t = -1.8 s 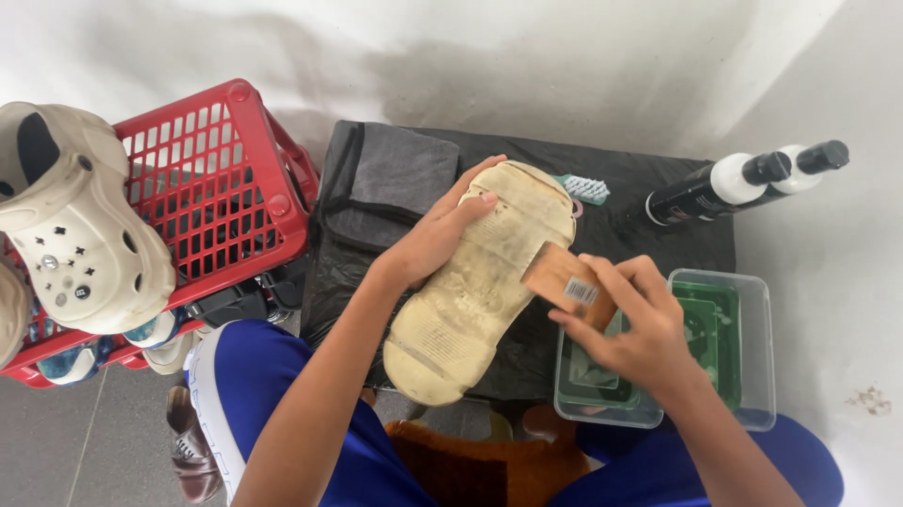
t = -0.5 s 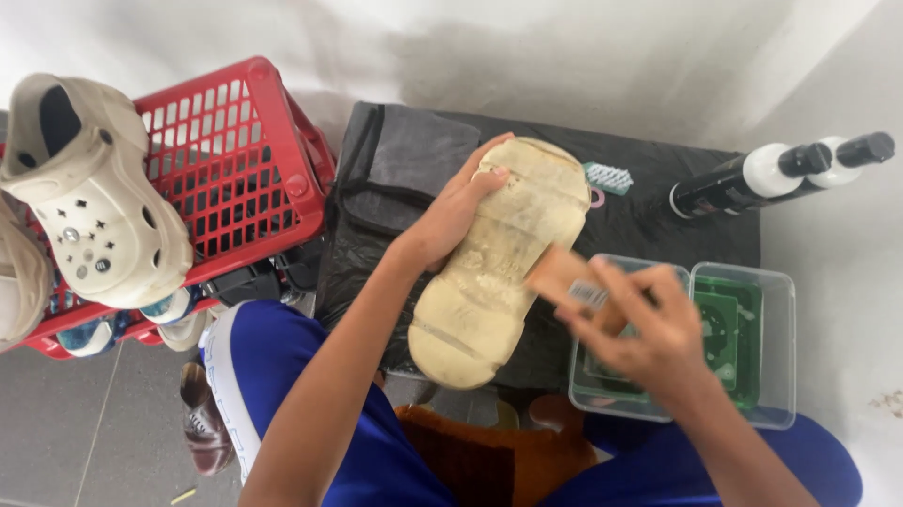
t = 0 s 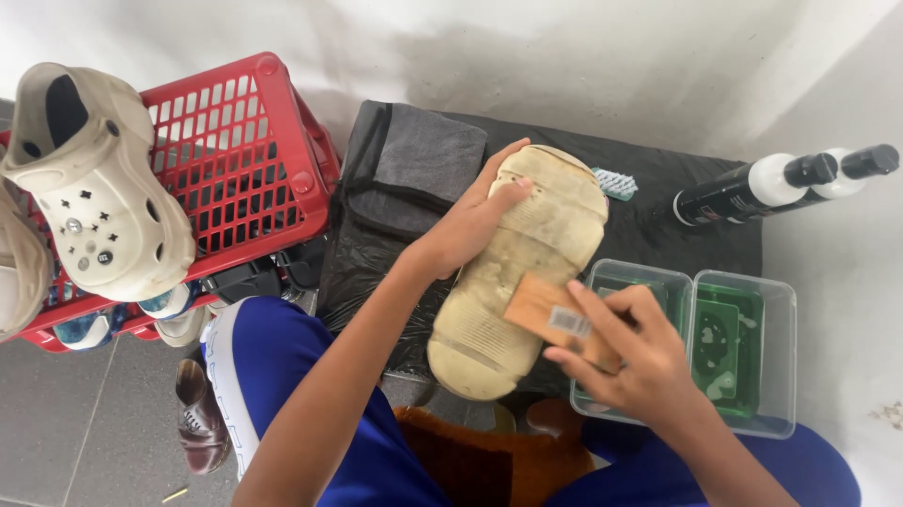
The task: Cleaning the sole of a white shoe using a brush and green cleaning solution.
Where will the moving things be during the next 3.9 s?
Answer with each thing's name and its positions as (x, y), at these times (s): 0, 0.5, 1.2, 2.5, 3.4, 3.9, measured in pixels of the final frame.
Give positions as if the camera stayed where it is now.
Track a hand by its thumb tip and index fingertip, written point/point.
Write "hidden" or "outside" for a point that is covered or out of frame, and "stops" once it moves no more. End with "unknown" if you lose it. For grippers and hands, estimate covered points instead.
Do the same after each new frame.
wooden scrub brush with barcode sticker: (562, 320) (544, 308) (600, 249) (596, 263) (576, 296) (623, 257)
left hand: (527, 177)/(535, 141) (531, 190)/(537, 144) (551, 192)/(552, 147) (546, 190)/(549, 148) (549, 187)/(552, 141) (557, 192)/(564, 148)
right hand: (551, 358)/(579, 287) (535, 340)/(563, 280) (592, 272)/(617, 223) (590, 285)/(618, 238) (568, 314)/(592, 269) (607, 278)/(645, 227)

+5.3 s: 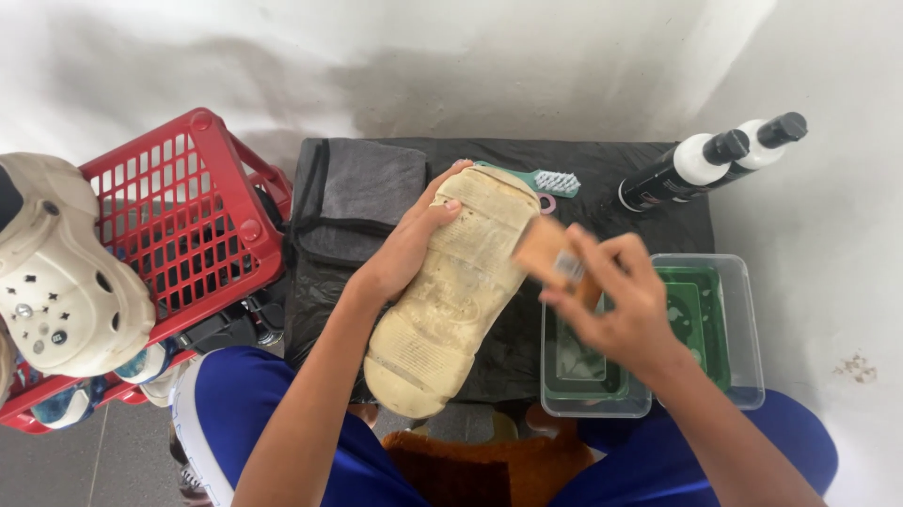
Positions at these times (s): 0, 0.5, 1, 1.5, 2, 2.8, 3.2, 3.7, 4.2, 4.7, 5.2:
off-white shoe with dirty yellowed sole: (453, 290) (457, 295) (453, 295) (456, 298) (452, 298) (456, 298) (460, 299) stops
wooden scrub brush with barcode sticker: (560, 262) (541, 290) (566, 255) (570, 251) (554, 277) (547, 285) (562, 268) (559, 270) (548, 280) (566, 259) (534, 291)
left hand: (467, 209)/(477, 157) (477, 216)/(489, 164) (478, 219)/(494, 166) (482, 220)/(493, 167) (475, 218)/(487, 165) (474, 212)/(483, 165) (480, 216)/(486, 164) stops
right hand: (548, 291)/(571, 234) (535, 316)/(549, 258) (553, 284)/(578, 226) (559, 277)/(584, 221) (542, 307)/(561, 247) (541, 311)/(557, 259) (549, 292)/(583, 231) (548, 297)/(578, 245) (543, 306)/(568, 257) (556, 281)/(589, 232) (531, 313)/(551, 262)

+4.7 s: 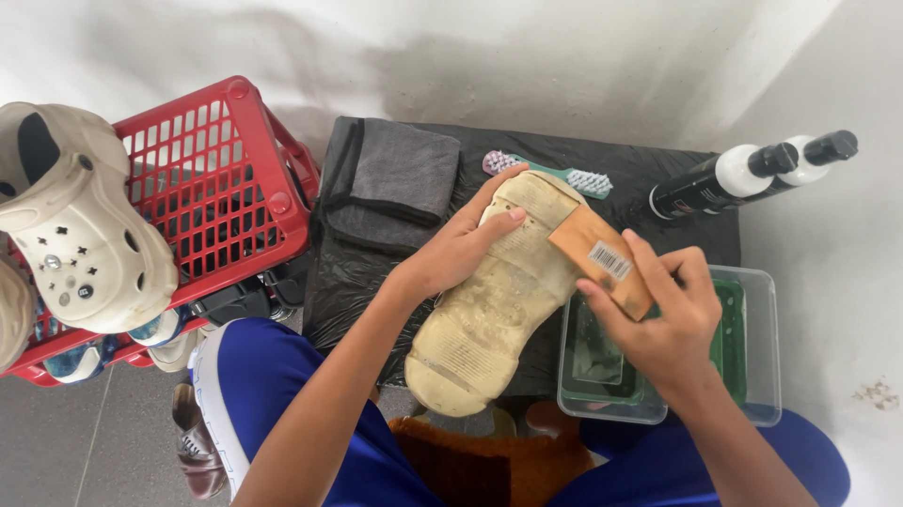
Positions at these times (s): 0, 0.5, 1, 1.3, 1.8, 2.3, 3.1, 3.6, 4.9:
off-white shoe with dirty yellowed sole: (498, 293) (497, 295) (498, 297) (501, 295) (502, 294) (500, 295) (493, 271) (477, 232) (518, 263)
wooden scrub brush with barcode sticker: (602, 259) (566, 288) (606, 249) (576, 270) (614, 244) (573, 281) (615, 269) (575, 279) (555, 301)
left hand: (525, 209)/(527, 158) (529, 208)/(531, 162) (531, 221)/(530, 171) (541, 219)/(541, 170) (539, 219)/(538, 167) (534, 216)/(533, 167) (493, 183)/(498, 136) (419, 149)/(417, 107) (496, 184)/(484, 132)
right hand: (590, 280)/(630, 234) (560, 310)/(587, 261) (592, 271)/(632, 224) (566, 296)/(597, 246) (599, 265)/(640, 219) (562, 305)/(590, 255) (621, 290)/(634, 247) (582, 302)/(588, 259) (546, 332)/(577, 269)

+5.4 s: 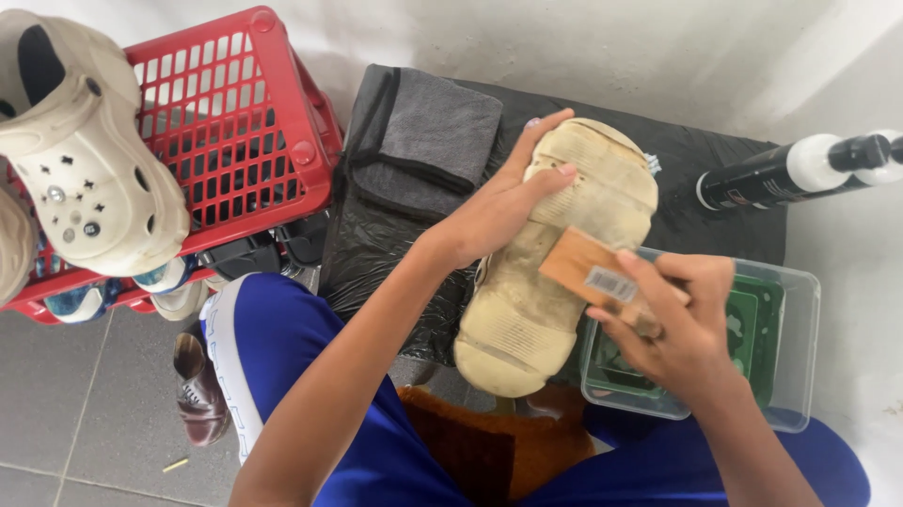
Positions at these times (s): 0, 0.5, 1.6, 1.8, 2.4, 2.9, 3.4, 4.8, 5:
off-white shoe with dirty yellowed sole: (556, 258) (554, 257) (542, 275) (546, 276) (543, 275) (541, 276) (546, 279) (553, 264) (549, 268)
wooden scrub brush with barcode sticker: (604, 280) (564, 306) (653, 230) (669, 215) (624, 252) (654, 223) (612, 265) (684, 219) (621, 267)
left hand: (572, 170)/(580, 115) (589, 176)/(585, 106) (585, 189)/(597, 133) (591, 188)/(603, 136) (600, 176)/(601, 135) (599, 176)/(609, 136) (605, 179)/(616, 135) (585, 168)/(600, 122) (588, 171)/(598, 124)
right hand: (593, 312)/(628, 256) (568, 340)/(567, 278) (635, 259)/(682, 198) (644, 240)/(705, 183) (607, 286)/(647, 222) (637, 251)/(690, 187) (597, 294)/(638, 231) (671, 241)/(718, 192) (609, 294)/(652, 240)

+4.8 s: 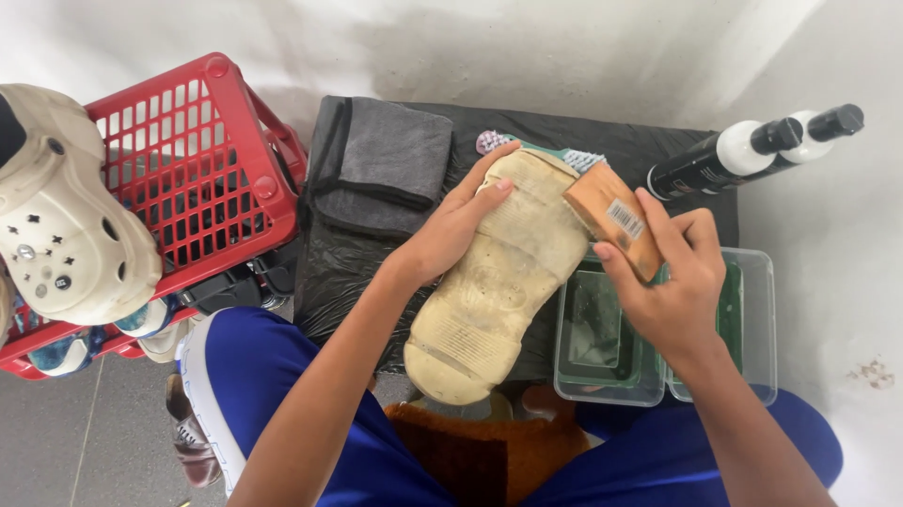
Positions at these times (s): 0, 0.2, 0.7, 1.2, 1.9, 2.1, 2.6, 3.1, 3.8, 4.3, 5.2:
wooden scrub brush with barcode sticker: (615, 218) (565, 270) (597, 242) (604, 235) (608, 207) (593, 212) (598, 186) (591, 183) (590, 178) (592, 180) (614, 192)
left hand: (511, 183)/(524, 138) (513, 185)/(522, 140) (507, 184)/(517, 137) (522, 193)/(530, 143) (544, 209)/(552, 154) (536, 205)/(538, 150) (538, 209)/(544, 154) (532, 207)/(537, 159) (539, 208)/(544, 158) (542, 209)/(546, 158) (535, 211)/(545, 162)
right hand: (606, 240)/(641, 191) (559, 296)/(588, 241) (589, 269)/(623, 217) (588, 266)/(627, 211) (596, 231)/(634, 179) (582, 241)/(616, 184) (588, 213)/(616, 158) (581, 208)/(609, 154) (581, 206)/(611, 149) (583, 210)/(616, 154) (608, 219)/(646, 160)

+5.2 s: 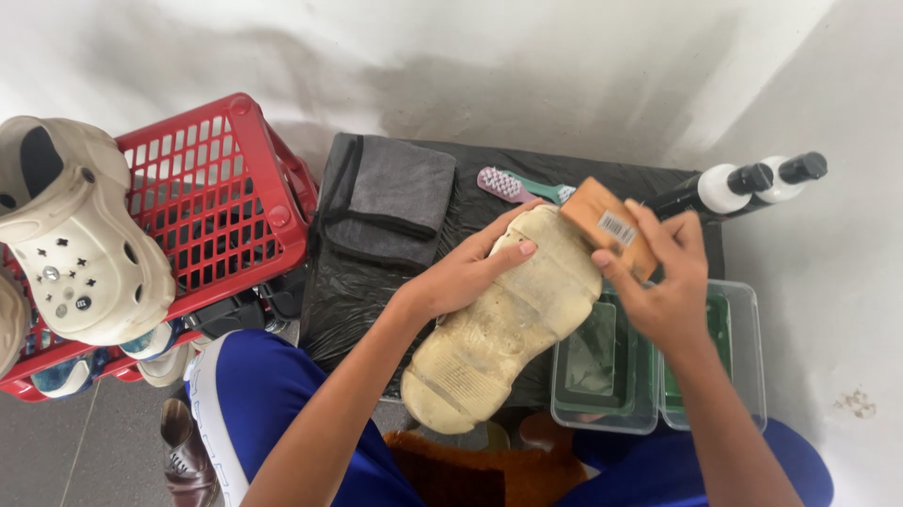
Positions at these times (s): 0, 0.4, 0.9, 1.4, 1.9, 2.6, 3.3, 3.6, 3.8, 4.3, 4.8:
wooden scrub brush with barcode sticker: (610, 227) (602, 232) (604, 231) (608, 227) (604, 241) (615, 231) (610, 240) (611, 240) (609, 238) (623, 236) (605, 260)
right hand: (604, 252)/(638, 199) (591, 258)/(626, 207) (595, 257)/(626, 208) (600, 255)/(632, 203) (597, 266)/(631, 213) (604, 252)/(636, 207) (604, 263)/(633, 215) (604, 265)/(634, 214) (600, 263)/(631, 214) (614, 260)/(641, 215) (595, 285)/(629, 232)

